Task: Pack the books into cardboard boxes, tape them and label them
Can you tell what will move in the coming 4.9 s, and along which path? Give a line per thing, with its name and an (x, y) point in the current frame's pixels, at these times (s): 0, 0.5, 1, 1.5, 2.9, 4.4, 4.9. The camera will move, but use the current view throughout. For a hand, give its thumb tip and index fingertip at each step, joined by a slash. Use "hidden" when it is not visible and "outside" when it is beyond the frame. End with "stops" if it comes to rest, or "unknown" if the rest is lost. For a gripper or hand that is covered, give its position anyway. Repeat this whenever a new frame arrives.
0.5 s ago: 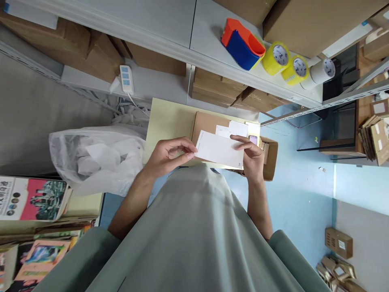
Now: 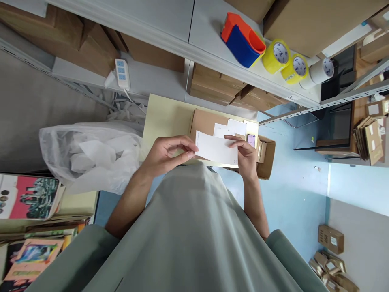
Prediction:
white adhesive label: (216, 149) (209, 148) (205, 147) (190, 140) (220, 133) (239, 140) (241, 142)
left hand: (197, 153)/(195, 154) (191, 156)/(189, 156) (188, 155)/(185, 153) (190, 150)/(189, 143) (126, 109)/(108, 97) (232, 142)/(225, 140) (239, 141)/(231, 141)
right hand: (230, 145)/(229, 150) (224, 142)/(222, 145) (219, 141)/(218, 145) (208, 150)/(204, 147) (224, 140)/(224, 144) (254, 147)/(252, 151) (253, 148)/(250, 153)

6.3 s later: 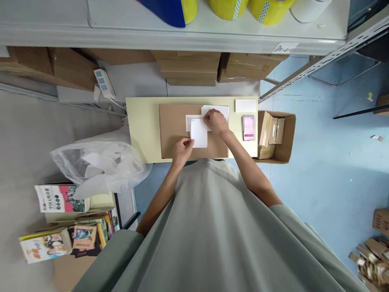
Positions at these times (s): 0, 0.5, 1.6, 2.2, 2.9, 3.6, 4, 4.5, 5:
white adhesive label: (199, 133) (199, 134) (196, 135) (196, 137) (197, 137) (198, 133) (197, 133) (197, 133) (195, 115)
taped cardboard box: (192, 131) (192, 131) (192, 131) (192, 131) (192, 131) (192, 131) (192, 131) (196, 133) (197, 139)
left hand: (193, 140)/(193, 143) (193, 140)/(193, 143) (192, 140)/(193, 143) (192, 144)/(192, 147) (193, 146)/(191, 147) (193, 146)/(192, 146) (189, 149)/(189, 148) (164, 160)/(167, 148) (154, 149)/(155, 133)
right hand: (207, 118)/(204, 120) (206, 117)/(203, 119) (196, 130)/(196, 132) (194, 116)/(192, 120) (192, 113)/(190, 118) (203, 116)/(200, 117) (195, 145)/(193, 146) (227, 152)/(227, 152) (226, 150)/(227, 145)

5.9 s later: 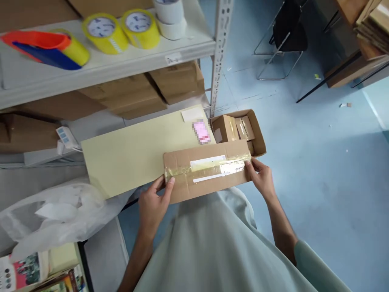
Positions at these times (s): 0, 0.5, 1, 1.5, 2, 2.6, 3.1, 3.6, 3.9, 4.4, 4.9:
taped cardboard box: (208, 170) (265, 174) (261, 158) (255, 132) (249, 134) stops
left hand: (173, 179)/(171, 175) (245, 164)/(246, 162) (255, 137)/(259, 135) (260, 119)/(264, 113) (227, 163)/(227, 162) (143, 210)/(152, 202) outside outside outside outside unknown
right hand: (246, 161)/(243, 161) (301, 181)/(294, 185) (284, 174)/(278, 176) (265, 155)/(260, 154) (251, 156)/(246, 157) (160, 182)/(165, 180) (37, 271)/(63, 253) outside outside outside outside

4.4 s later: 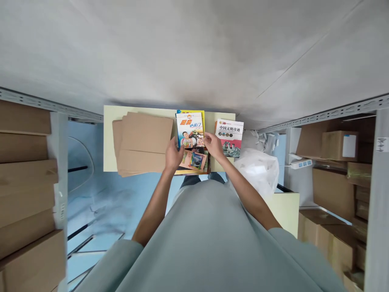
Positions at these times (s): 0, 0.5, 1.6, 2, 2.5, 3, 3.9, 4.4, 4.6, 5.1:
white paperback with orange title: (190, 131) (190, 132) (259, 214) (297, 287) outside outside outside outside outside outside
right hand: (202, 138)/(201, 135) (196, 141)/(201, 132) (265, 231)/(261, 216) outside/(291, 285) outside/(296, 286) outside outside/(306, 281) outside outside outside

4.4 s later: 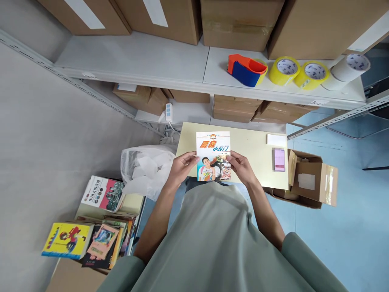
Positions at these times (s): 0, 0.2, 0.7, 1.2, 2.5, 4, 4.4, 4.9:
white paperback with orange title: (213, 156) (211, 156) (211, 158) (209, 163) (213, 159) (192, 138) (195, 141) (195, 141)
left hand: (200, 157)/(198, 152) (199, 158)/(197, 155) (194, 164)/(192, 163) (193, 167)/(187, 166) (190, 162)/(199, 165) (181, 149)/(181, 140) (147, 165)/(141, 157) (139, 155)/(139, 158)
right hand: (226, 155)/(220, 154) (224, 157)/(222, 151) (226, 162)/(227, 159) (225, 162)/(224, 156) (233, 156)/(226, 163) (200, 144)/(205, 143) (184, 155)/(189, 155) (142, 156)/(149, 149)

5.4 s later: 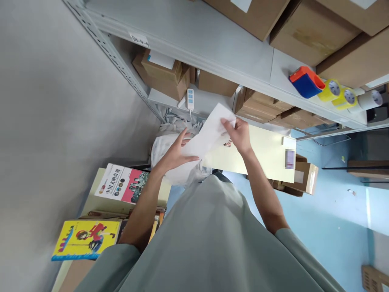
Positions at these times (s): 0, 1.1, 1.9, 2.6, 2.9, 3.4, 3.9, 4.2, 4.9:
white paperback with orange title: (228, 144) (228, 144) (228, 144) (228, 144) (228, 144) (228, 144) (228, 144) (228, 144) (221, 133)
white foam wrapping sheet: (204, 142) (277, 144) (280, 133) (256, 147) stops
left hand: (198, 156)/(188, 126) (271, 140)/(268, 140) (267, 131)/(268, 132) (243, 158)/(244, 155) (255, 150)/(252, 143) (251, 147)/(246, 138) (253, 148)/(249, 139) (247, 147)/(243, 138) (218, 139)/(210, 134)
right hand: (221, 118)/(223, 126) (286, 143)/(285, 136) (292, 139)/(287, 135) (264, 162)/(262, 155) (259, 152)/(258, 145) (263, 150)/(266, 143) (257, 149)/(260, 142) (258, 151)/(261, 144) (238, 159)/(238, 160)

